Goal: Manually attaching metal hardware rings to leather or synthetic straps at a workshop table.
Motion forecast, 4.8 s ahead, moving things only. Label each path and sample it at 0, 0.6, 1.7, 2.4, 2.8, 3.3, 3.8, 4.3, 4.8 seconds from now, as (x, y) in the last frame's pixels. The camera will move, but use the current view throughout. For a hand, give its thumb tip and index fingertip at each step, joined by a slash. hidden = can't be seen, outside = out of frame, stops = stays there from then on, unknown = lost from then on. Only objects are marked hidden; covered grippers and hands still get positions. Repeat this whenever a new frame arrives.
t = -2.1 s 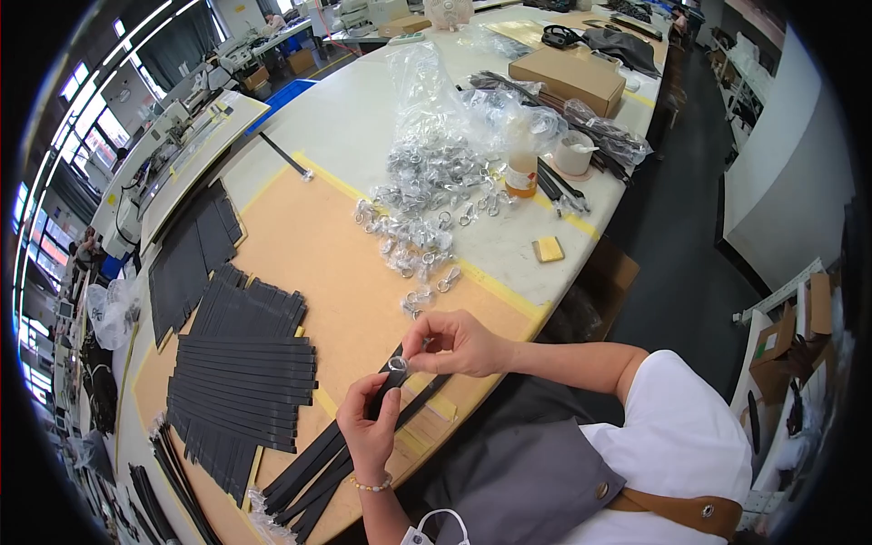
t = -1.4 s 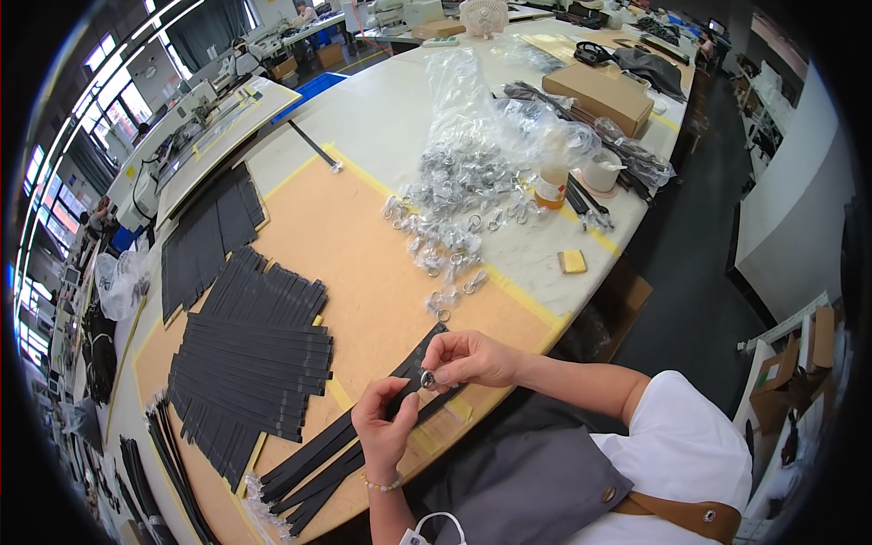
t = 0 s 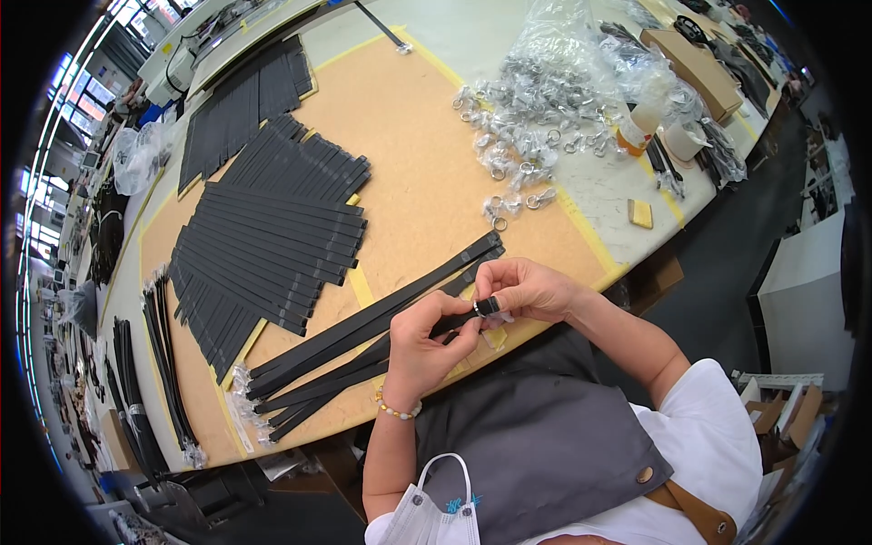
right hand: (488, 296)/(475, 298) (477, 302)/(484, 311) (475, 326)/(480, 325) (472, 322)/(484, 324) (473, 321)/(487, 324) (473, 322)/(489, 323) (473, 323)/(488, 326) (477, 328)/(483, 330) (476, 319)/(479, 321)

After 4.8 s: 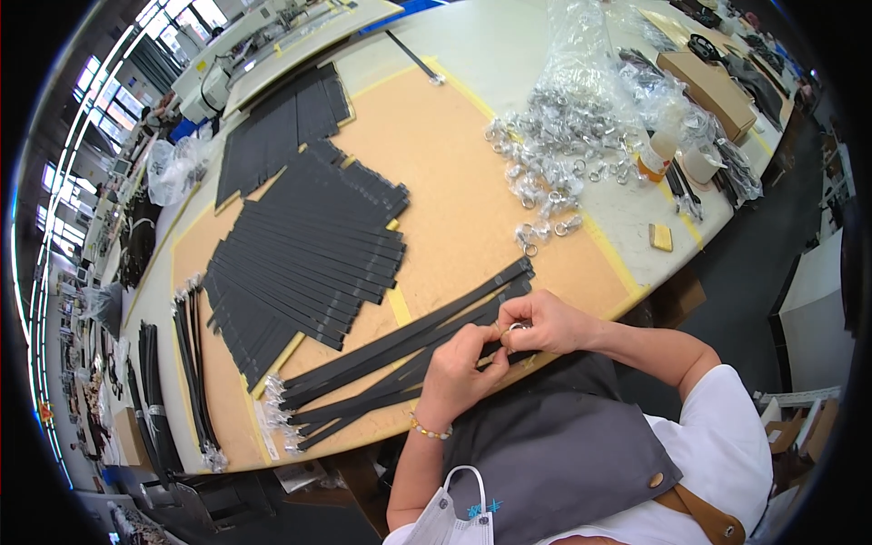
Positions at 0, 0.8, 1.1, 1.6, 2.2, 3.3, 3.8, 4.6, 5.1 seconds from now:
black strap: (401, 381) (393, 398) (395, 390) (403, 386) (418, 374) (434, 362) stops
black strap: (406, 395) (406, 395) (406, 395) (406, 395) (406, 395) (440, 389) (438, 379) stops
silver ring clasp in plastic wrap: (519, 328) (519, 329) (519, 330) (532, 326) (545, 322) (536, 316) stops
silver ring clasp in plastic wrap: (527, 240) (527, 240) (527, 240) (527, 240) (527, 240) (527, 240) (538, 248) (533, 338) (541, 352)
left hand: (505, 349)/(498, 337) (501, 358)/(491, 344) (499, 353)/(488, 344) (507, 353)/(495, 345) (507, 341)/(506, 327) (531, 342)/(524, 326) (519, 332)/(510, 316) (524, 349)/(515, 334) (532, 360)/(528, 347)
right hand: (508, 339)/(510, 341) (492, 351)/(516, 354) (495, 347)/(514, 353) (502, 350)/(514, 351) (551, 358)/(551, 338) (554, 310)/(544, 300) (547, 250)/(542, 242) (545, 322)/(531, 318) (543, 355)/(534, 352)

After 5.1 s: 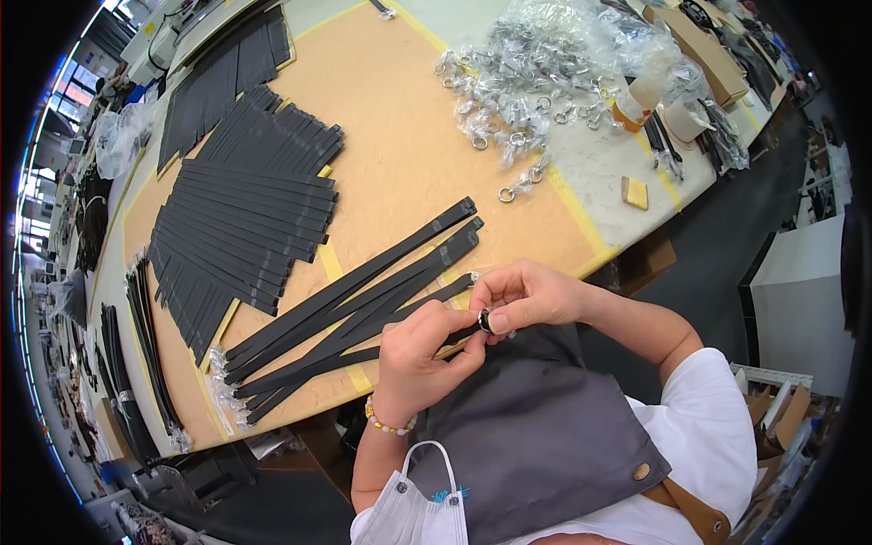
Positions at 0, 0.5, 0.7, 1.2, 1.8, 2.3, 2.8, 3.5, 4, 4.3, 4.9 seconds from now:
black strap: (352, 311) (352, 311) (352, 311) (352, 311) (352, 311) (352, 311) (352, 311) (352, 325) (358, 339) (358, 342) (361, 350)
silver ring clasp in plastic wrap: (489, 323) (497, 327) (505, 327) (508, 327) (499, 308) (501, 313) (523, 306) stops
silver ring clasp in plastic wrap: (518, 188) (518, 188) (518, 188) (518, 188) (518, 188) (518, 188) (515, 188) (484, 239) (470, 273) (477, 286) (484, 283)
left hand: (478, 331)/(472, 316) (476, 334)/(463, 316) (474, 333)/(463, 314) (475, 333)/(465, 316) (478, 330)/(473, 303) (471, 340)/(470, 308) (442, 282)/(438, 276) (446, 275)/(430, 264) (453, 289)/(443, 271) (463, 298)/(457, 282) (469, 306)/(456, 290)
right hand: (490, 327)/(481, 321) (479, 323)/(487, 324) (478, 319)/(487, 322) (479, 321)/(491, 323) (473, 323)/(482, 321) (477, 333)/(486, 333) (522, 212)/(520, 200) (489, 247)/(477, 232) (484, 267)/(468, 252) (484, 278)/(470, 272) (472, 297)/(480, 300)

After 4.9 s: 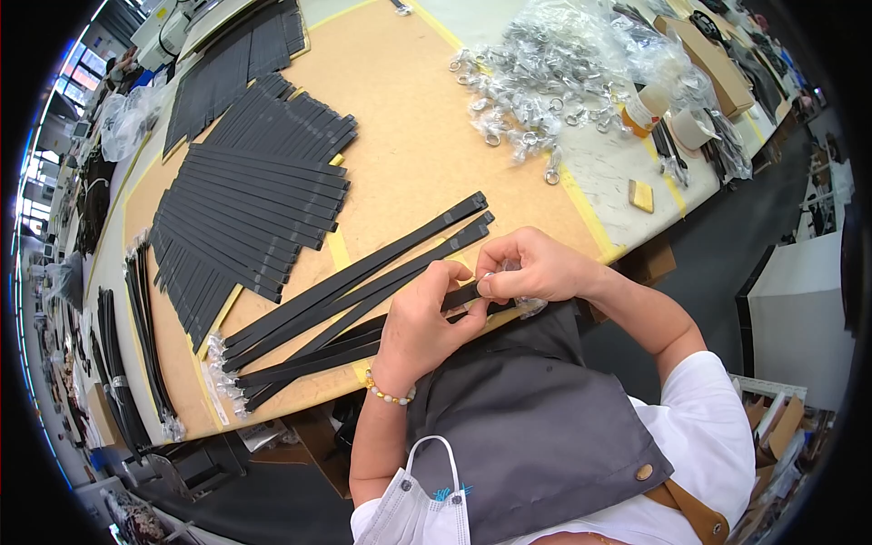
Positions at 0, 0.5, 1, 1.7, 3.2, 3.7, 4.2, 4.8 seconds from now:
black strap: (368, 338) (363, 344) (357, 337) (323, 372) (340, 327) (345, 338) (355, 336) (355, 333)
silver ring clasp in plastic wrap: (490, 278) (502, 272) (497, 270) (494, 296) (503, 242) (508, 247) (513, 251) (513, 253)
right hand: (481, 289)/(487, 293) (479, 290)/(488, 293) (474, 290)/(482, 291) (476, 302)/(481, 303) (499, 235)/(504, 228) (492, 249)/(497, 243) (490, 259)/(494, 244) (490, 262)/(493, 246)

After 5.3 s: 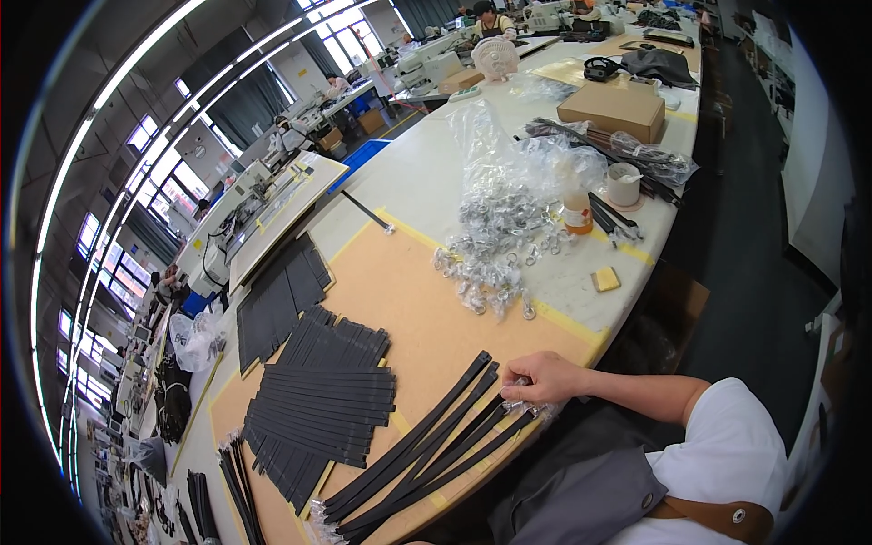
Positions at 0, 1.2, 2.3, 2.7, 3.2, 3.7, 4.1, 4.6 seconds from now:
black strap: (413, 451) (413, 451) (413, 451) (423, 452) (420, 463) (414, 472) (416, 456) (420, 458)
silver ring clasp in plastic wrap: (527, 308) (527, 308) (535, 314) (512, 359) (488, 374) (483, 401) (489, 405) (502, 401)
left hand: outside outside (475, 411)/(472, 405) (485, 389)/(475, 385) (479, 399)/(468, 390) (484, 410)/(470, 400) (487, 413)/(475, 404) (495, 421)/(487, 410)
right hand: (508, 395)/(511, 385) (515, 389)/(520, 385) (537, 322)/(532, 313) (510, 364)/(511, 358) (490, 365)/(483, 367) (483, 389)/(475, 393) (493, 389)/(484, 392) (491, 415)/(497, 415)

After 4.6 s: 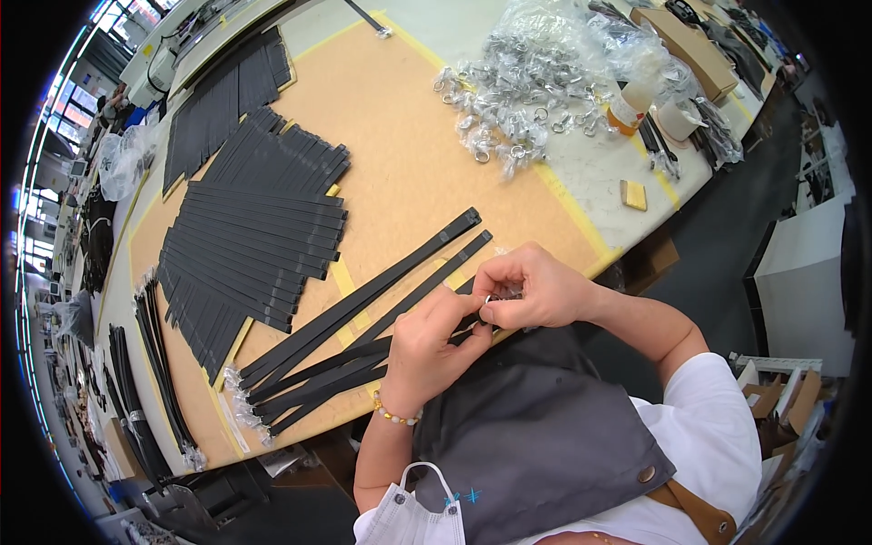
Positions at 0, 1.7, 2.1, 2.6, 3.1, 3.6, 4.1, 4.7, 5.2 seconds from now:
black strap: (387, 319) (387, 319) (387, 319) (387, 319) (381, 327) (376, 341) (373, 350) (380, 346) (374, 352)
silver ring clasp in plastic wrap: (497, 297) (498, 300) (506, 297) (520, 274) (520, 274) (520, 274) hidden hidden hidden
silver ring clasp in plastic wrap: hidden hidden hidden hidden (516, 222) (505, 241) (485, 276) (501, 294) hidden
left hand: (481, 320)/(477, 304) (480, 324)/(472, 301) (486, 327)/(477, 306) (481, 288)/(472, 281) (464, 261)/(453, 253) (461, 276)/(455, 257) (474, 288)/(463, 271) (492, 312)/(486, 300) (482, 313)/(470, 297)
right hand: (481, 312)/(484, 311) (478, 314)/(485, 309) (480, 319)/(490, 325) (506, 178)/(518, 173) (516, 225)/(516, 215) (514, 230)/(500, 226) (498, 259)/(486, 254) (491, 306)/(493, 308) (488, 302)/(495, 304)

